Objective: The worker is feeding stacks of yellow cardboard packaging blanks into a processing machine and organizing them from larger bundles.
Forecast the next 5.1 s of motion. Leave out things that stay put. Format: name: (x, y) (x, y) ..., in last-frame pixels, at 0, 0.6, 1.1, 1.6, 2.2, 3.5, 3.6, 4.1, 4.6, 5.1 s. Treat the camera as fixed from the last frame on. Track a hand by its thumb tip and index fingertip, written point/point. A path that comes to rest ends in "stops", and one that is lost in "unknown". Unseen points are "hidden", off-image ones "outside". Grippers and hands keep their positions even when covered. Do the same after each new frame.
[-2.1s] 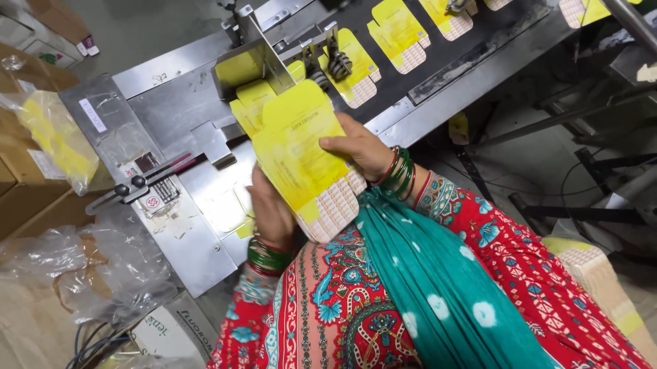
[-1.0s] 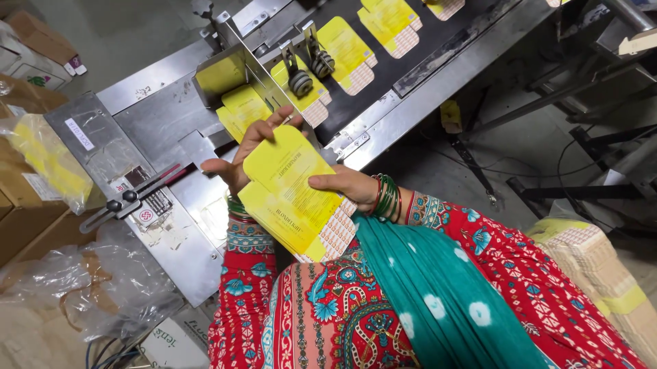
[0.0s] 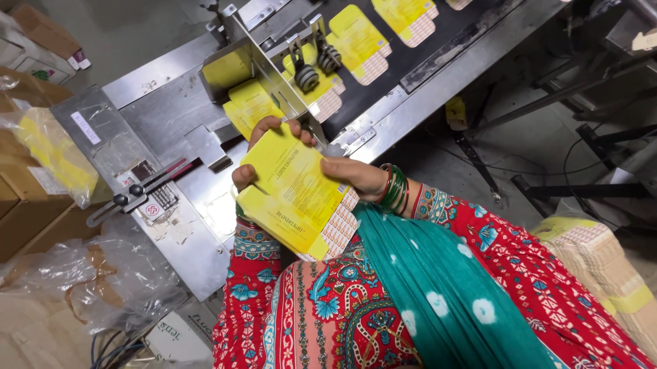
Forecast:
stack of yellow carton blanks: (298, 192) (294, 151) (195, 98) (259, 91) (257, 92) (259, 116) (260, 115) (260, 112) (257, 114) (255, 122)
stack of yellow carton blanks: hidden (298, 185) (298, 185) (298, 185) (298, 185) (298, 185) (298, 185) (298, 185) (298, 185) (282, 192)
left hand: (240, 168)/(277, 126) (284, 164)/(283, 150) (188, 110)/(190, 100) (246, 106)/(245, 99) (245, 104)/(238, 98) (248, 122)/(231, 128) (250, 123)/(233, 130) (261, 119)/(257, 123) (260, 134)/(247, 130) (323, 225)/(327, 220)
right hand: (323, 163)/(298, 169) (320, 142)/(311, 129) (391, 128)/(384, 124) (441, 161)/(436, 160) (428, 169)/(428, 165) (426, 173)/(425, 169) (426, 173)/(426, 169) (426, 172)/(425, 169) (416, 172)/(415, 167) (308, 198)/(287, 177)

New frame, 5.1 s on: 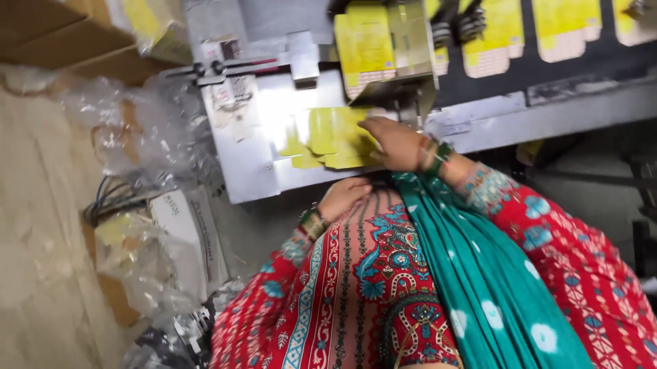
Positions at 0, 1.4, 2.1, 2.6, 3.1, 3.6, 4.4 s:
stack of yellow carton blanks: (344, 136) (331, 136) (386, 154) (399, 157) (401, 161) (432, 112) (362, 28)
left hand: (364, 186)/(369, 184) (320, 152)/(319, 138) (359, 147)/(355, 125) (359, 68)/(412, 43) (389, 114)/(432, 93) (370, 99)/(395, 85) (341, 36)/(339, 24)
right hand: (371, 154)/(361, 123) (335, 128)/(338, 102) (396, 145)/(385, 117) (415, 139)/(398, 101) (423, 146)/(394, 140) (443, 122)/(434, 103) (513, 133)/(509, 128)

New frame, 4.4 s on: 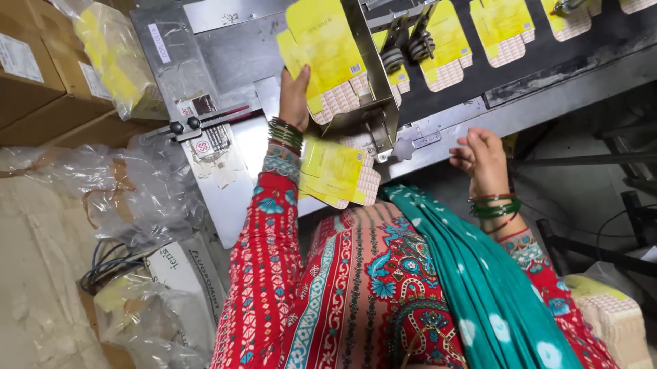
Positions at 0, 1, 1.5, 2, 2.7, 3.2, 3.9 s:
stack of yellow carton blanks: (322, 57) (335, 59) (332, 64) (335, 63) (322, 73) stops
stack of yellow carton blanks: (337, 172) (337, 172) (337, 172) (337, 172) (308, 167) (304, 178) (292, 152)
left hand: (305, 66)/(302, 56) (322, 68)/(297, 56) (329, 70)/(317, 73) (318, 73)/(325, 76) (326, 201)/(333, 202) (326, 198)/(344, 197) (294, 180)/(295, 173)
right hand: (476, 133)/(473, 129) (472, 156)/(477, 149) (474, 160)/(478, 152) (460, 159)/(462, 153) (336, 158)/(337, 142) (315, 175)/(299, 136) (314, 161)/(305, 141)

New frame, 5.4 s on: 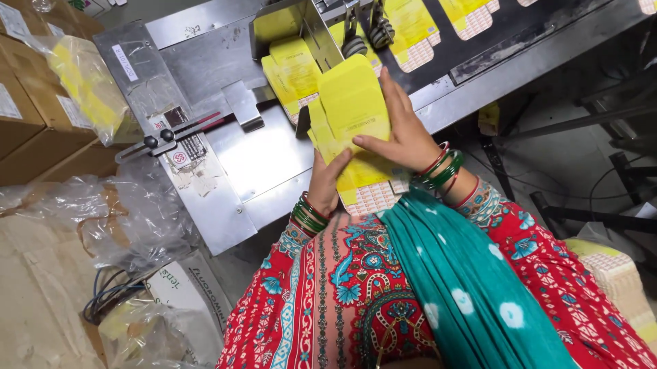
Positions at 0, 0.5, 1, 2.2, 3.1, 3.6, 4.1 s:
stack of yellow carton blanks: (354, 135) (364, 151) (345, 135) (303, 60) (303, 74) stops
left hand: (349, 153)/(338, 127) (343, 155)/(366, 143) (342, 149)/(335, 123) (283, 79)/(279, 65) (301, 94)/(298, 94) (305, 88)/(311, 93) (284, 91)/(297, 96)
right hand: (359, 142)/(384, 74) (386, 70)/(335, 75) (373, 99)/(355, 78) (417, 129)/(416, 120) (427, 143)/(425, 138) (427, 146)/(423, 143) (432, 149)/(430, 147)

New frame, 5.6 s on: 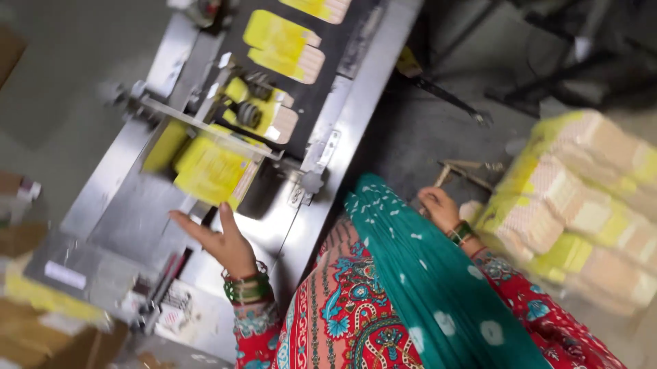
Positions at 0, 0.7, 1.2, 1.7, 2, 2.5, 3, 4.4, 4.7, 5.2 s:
thick stack of yellow carton blanks: (563, 258) (563, 258) (563, 258) (586, 250) (537, 347) outside (379, 318) (341, 120) (323, 89) (347, 86)
green rubber band: hidden hidden hidden hidden hidden hidden (380, 242) (410, 103) hidden hidden
left hand: (226, 207)/(180, 209) (415, 228)/(411, 194) (485, 311)/(495, 296) (459, 306)/(459, 284) (472, 305)/(475, 283) (523, 364)/(542, 313) (359, 256)/(368, 236) (324, 119)/(333, 111) (290, 95)/(302, 94) (328, 118)/(314, 101)
right hand: (422, 199)/(421, 198) (480, 311)/(480, 312) (516, 251)/(514, 260) (529, 269)/(534, 265) (537, 323)/(547, 310) outside/(597, 346) (433, 265)/(393, 243) (444, 80)/(435, 89) (405, 129)/(414, 131) (435, 104)/(450, 92)

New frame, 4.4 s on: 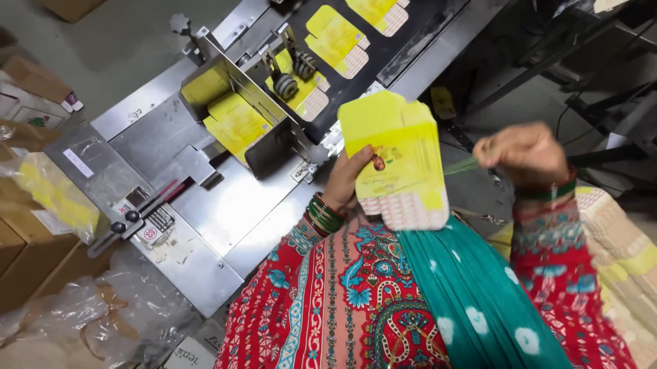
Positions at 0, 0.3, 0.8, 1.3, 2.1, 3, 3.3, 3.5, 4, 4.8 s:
thick stack of yellow carton blanks: (395, 161) (389, 125) (428, 136) (436, 135) (359, 183) (355, 191) (353, 178) (361, 156) (332, 159) (202, 116)
left hand: (372, 149)/(382, 144) (348, 117)/(359, 119) (379, 151)/(373, 133) (382, 161)/(393, 148) (337, 94)/(356, 66) (330, 158)/(369, 122) (326, 136)/(361, 104) (321, 137)/(338, 122) (331, 162)/(330, 154) (210, 119)/(208, 111)
right hand: (502, 157)/(491, 162) (444, 184)/(451, 188) (476, 167)/(493, 161) (442, 128)/(423, 111) (396, 161)/(375, 140) (402, 172)/(370, 160) (380, 174)/(361, 159) (382, 158)/(372, 137) (366, 149)/(359, 136) (418, 149)/(407, 154)

